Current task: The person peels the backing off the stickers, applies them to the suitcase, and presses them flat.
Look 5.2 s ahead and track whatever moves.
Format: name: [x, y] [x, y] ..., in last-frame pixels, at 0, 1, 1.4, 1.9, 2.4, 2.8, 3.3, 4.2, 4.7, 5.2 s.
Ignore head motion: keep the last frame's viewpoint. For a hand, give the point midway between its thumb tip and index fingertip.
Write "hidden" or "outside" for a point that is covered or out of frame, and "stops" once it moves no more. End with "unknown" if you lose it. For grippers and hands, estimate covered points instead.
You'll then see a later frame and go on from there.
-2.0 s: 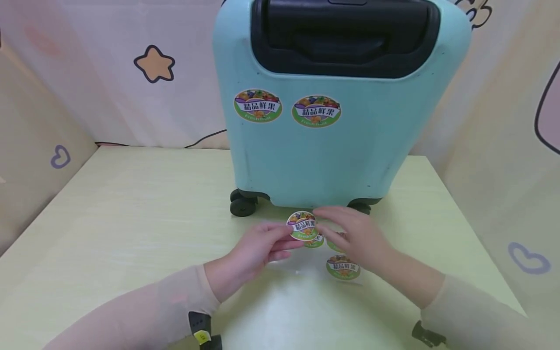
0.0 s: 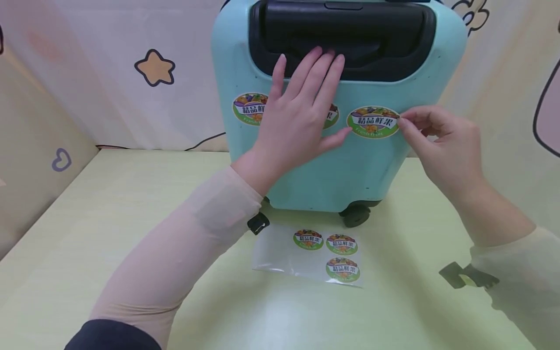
left hand: [346, 101] [348, 90] [347, 86] [343, 84] [343, 85] [341, 84] [342, 84] [342, 85] [340, 99] [304, 205]
right hand: [395, 124] [392, 123] [354, 148] [354, 152] [337, 151] [364, 143] [335, 139] [349, 149] [374, 156] [338, 222]

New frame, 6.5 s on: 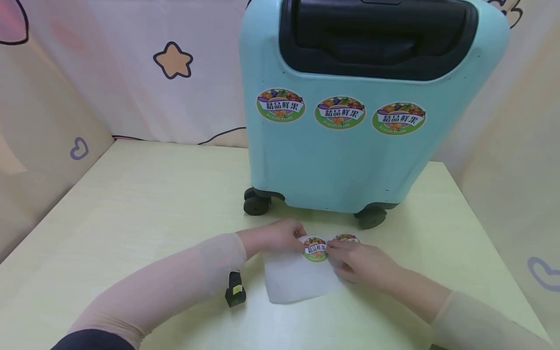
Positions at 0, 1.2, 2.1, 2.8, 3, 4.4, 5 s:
oval fruit sticker: [315, 249] hidden [342, 233] [328, 217] [330, 215] [276, 145] [275, 142]
oval fruit sticker: hidden [356, 284] [357, 270] stops
glossy white sticker backing sheet: [311, 270] [315, 273] [316, 261] stops
left hand: [306, 242] [320, 247] [298, 234] [330, 227] [321, 217] [252, 125] [253, 122]
right hand: [331, 252] [323, 252] [354, 231] [328, 225] [334, 205] [294, 147] [293, 146]

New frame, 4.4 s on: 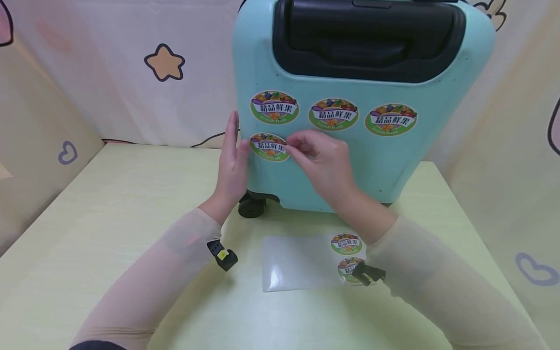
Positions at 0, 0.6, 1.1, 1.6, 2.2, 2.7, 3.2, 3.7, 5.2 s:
glossy white sticker backing sheet: [316, 262] [316, 262] [316, 262] [316, 262] [316, 262] [316, 262] [316, 262] [319, 266] [306, 274]
left hand: [246, 127] [247, 124] [250, 122] [257, 139] [254, 142] [262, 127] [264, 132] [291, 173] [315, 240]
right hand: [288, 149] [288, 147] [285, 148] [269, 158] [278, 164] [287, 198] [346, 244] stops

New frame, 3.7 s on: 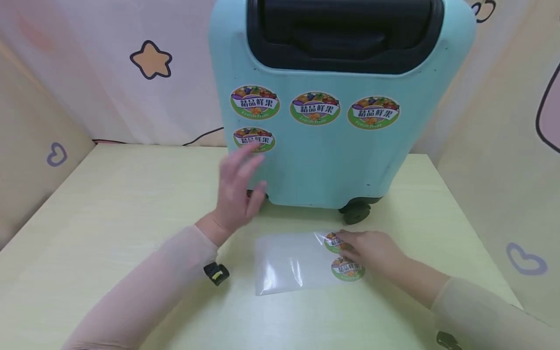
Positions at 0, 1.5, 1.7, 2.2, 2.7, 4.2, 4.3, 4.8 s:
oval fruit sticker: [338, 242] [326, 234] [329, 236] [342, 219] [326, 204] [306, 146] stops
oval fruit sticker: [347, 268] [332, 265] [326, 268] stops
glossy white sticker backing sheet: [309, 262] [295, 269] [295, 263] [294, 258] [287, 259] stops
left hand: [276, 169] [306, 236] [305, 231] [307, 223] [324, 213] [291, 154] [291, 153] [286, 156]
right hand: [338, 241] [334, 239] [341, 236] [355, 219] [325, 215] [324, 147] stops

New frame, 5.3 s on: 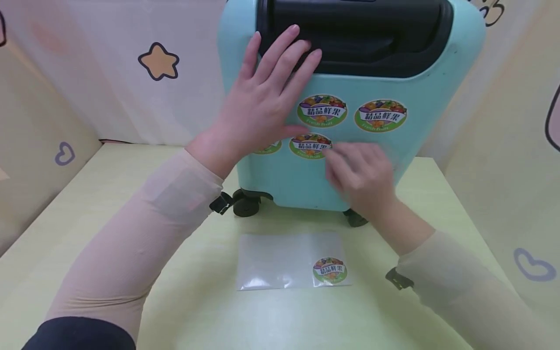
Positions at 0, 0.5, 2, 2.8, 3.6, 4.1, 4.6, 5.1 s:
oval fruit sticker: [330, 271] [330, 271] [330, 271] [330, 271] [326, 258] [317, 259] [332, 239] [341, 228]
glossy white sticker backing sheet: [292, 261] [292, 261] [292, 261] [292, 261] [292, 248] [284, 243] [292, 239] [281, 243]
left hand: [317, 101] [321, 80] [326, 75] [311, 173] [315, 264] [315, 250] [310, 251] unknown

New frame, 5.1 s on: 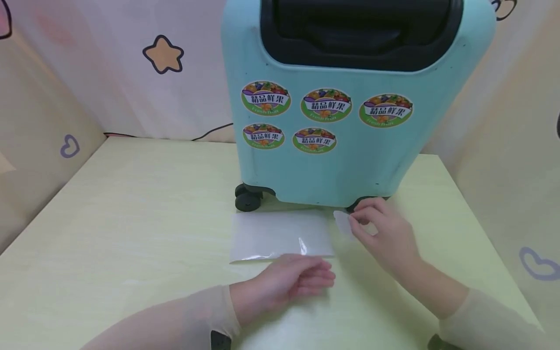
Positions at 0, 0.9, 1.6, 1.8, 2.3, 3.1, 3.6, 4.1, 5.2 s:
oval fruit sticker: [344, 224] [336, 205] [367, 153] [367, 151] stops
right hand: [347, 217] [347, 201] [379, 160] [381, 158] [379, 155] [342, 178] [370, 173] [350, 170] unknown

